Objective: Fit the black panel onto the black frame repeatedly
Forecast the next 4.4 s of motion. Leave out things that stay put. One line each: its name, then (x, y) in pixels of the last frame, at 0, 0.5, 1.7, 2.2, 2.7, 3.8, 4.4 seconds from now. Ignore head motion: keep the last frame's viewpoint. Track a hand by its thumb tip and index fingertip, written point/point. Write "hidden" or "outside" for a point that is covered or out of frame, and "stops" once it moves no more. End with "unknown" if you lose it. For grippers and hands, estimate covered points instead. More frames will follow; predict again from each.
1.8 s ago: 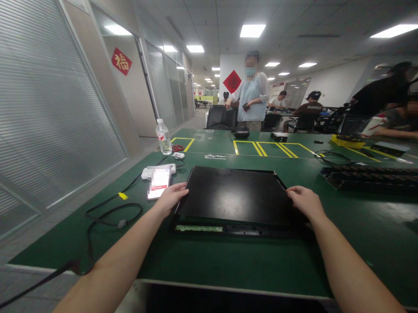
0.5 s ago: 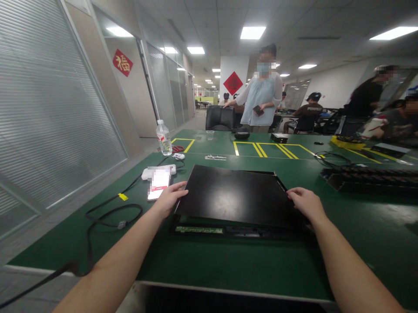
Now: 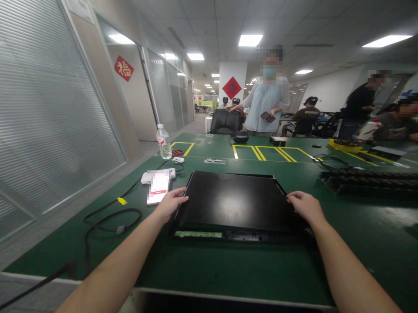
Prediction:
left hand: (191, 199)/(189, 190) (191, 201)/(190, 191) (191, 201)/(192, 196) stops

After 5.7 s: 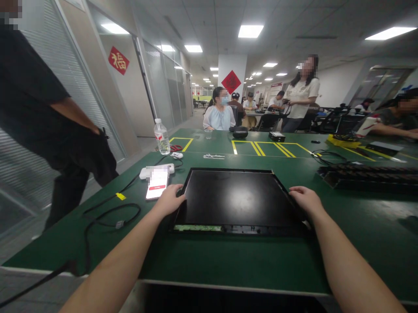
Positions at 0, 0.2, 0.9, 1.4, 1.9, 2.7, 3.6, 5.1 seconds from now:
left hand: (184, 194)/(184, 186) (182, 195)/(182, 191) (182, 193)/(188, 190) (186, 189)/(185, 180) (186, 186)/(183, 179) (190, 188)/(182, 179) (189, 187)/(189, 181) (186, 179)/(193, 177)

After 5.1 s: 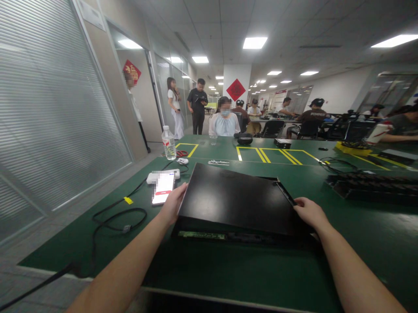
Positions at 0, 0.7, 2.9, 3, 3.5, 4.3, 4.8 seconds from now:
flat black panel: (238, 198) (239, 196) hidden (325, 179) (331, 185) (318, 183) (313, 182)
left hand: (192, 186)/(198, 183) (194, 192)/(197, 178) (199, 192)/(198, 200) (199, 194)/(198, 202) (200, 201)/(200, 203) (200, 204)/(201, 206) (200, 206)/(202, 207)
right hand: (295, 207)/(291, 203) (292, 198)/(289, 200) unknown

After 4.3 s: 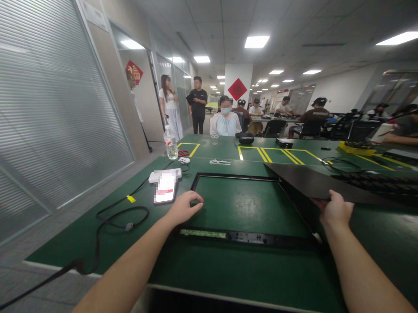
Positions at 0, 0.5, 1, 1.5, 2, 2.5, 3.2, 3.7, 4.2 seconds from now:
flat black panel: (320, 183) (316, 182) (315, 182) (313, 181) (305, 180) (297, 178) (268, 187) (245, 189) (230, 192)
left hand: (202, 203)/(203, 204) (202, 205)/(203, 206) (201, 205)/(203, 206) (202, 206)/(203, 206) (202, 206)/(203, 206) (200, 200)/(203, 196) (186, 181)/(189, 181) (182, 181)/(188, 174) (172, 182)/(177, 171)
right hand: (326, 193)/(340, 190) (320, 191)/(329, 189) stops

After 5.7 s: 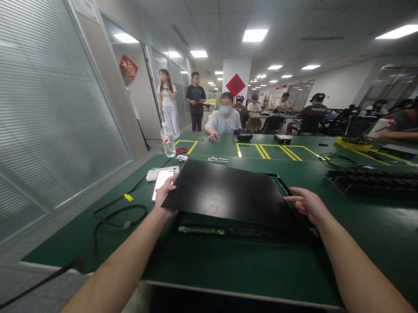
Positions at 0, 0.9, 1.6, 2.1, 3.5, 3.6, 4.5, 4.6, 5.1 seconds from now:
flat black panel: (230, 191) (234, 192) (236, 193) (237, 194) (239, 195) stops
left hand: (176, 187)/(179, 175) (184, 190)/(187, 176) (186, 192)/(190, 177) (189, 192)/(193, 178) (193, 196)/(195, 182) (193, 196)/(195, 182) (192, 196)/(191, 181) (192, 196)/(192, 181) (191, 196)/(194, 183)
right hand: (291, 189)/(290, 189) (296, 189)/(293, 187) (298, 190)/(295, 188) (298, 189)/(298, 189) (294, 194)/(292, 194) (294, 194)/(292, 194) (293, 195)/(291, 196) stops

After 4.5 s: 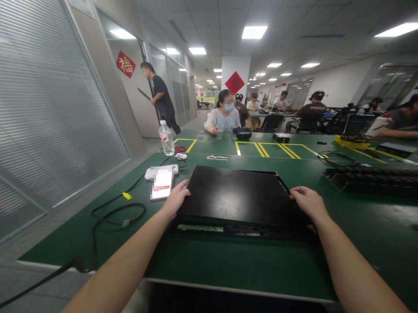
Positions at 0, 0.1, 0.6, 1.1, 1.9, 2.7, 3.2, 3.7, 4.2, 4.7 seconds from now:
left hand: (191, 194)/(190, 179) (191, 194)/(191, 179) (191, 194)/(193, 181) (191, 193)/(194, 182) (190, 192)/(193, 185) (191, 196)/(194, 190) (191, 196)/(193, 191) (191, 197)/(193, 191) (193, 197)/(194, 191) (191, 196)/(192, 188)

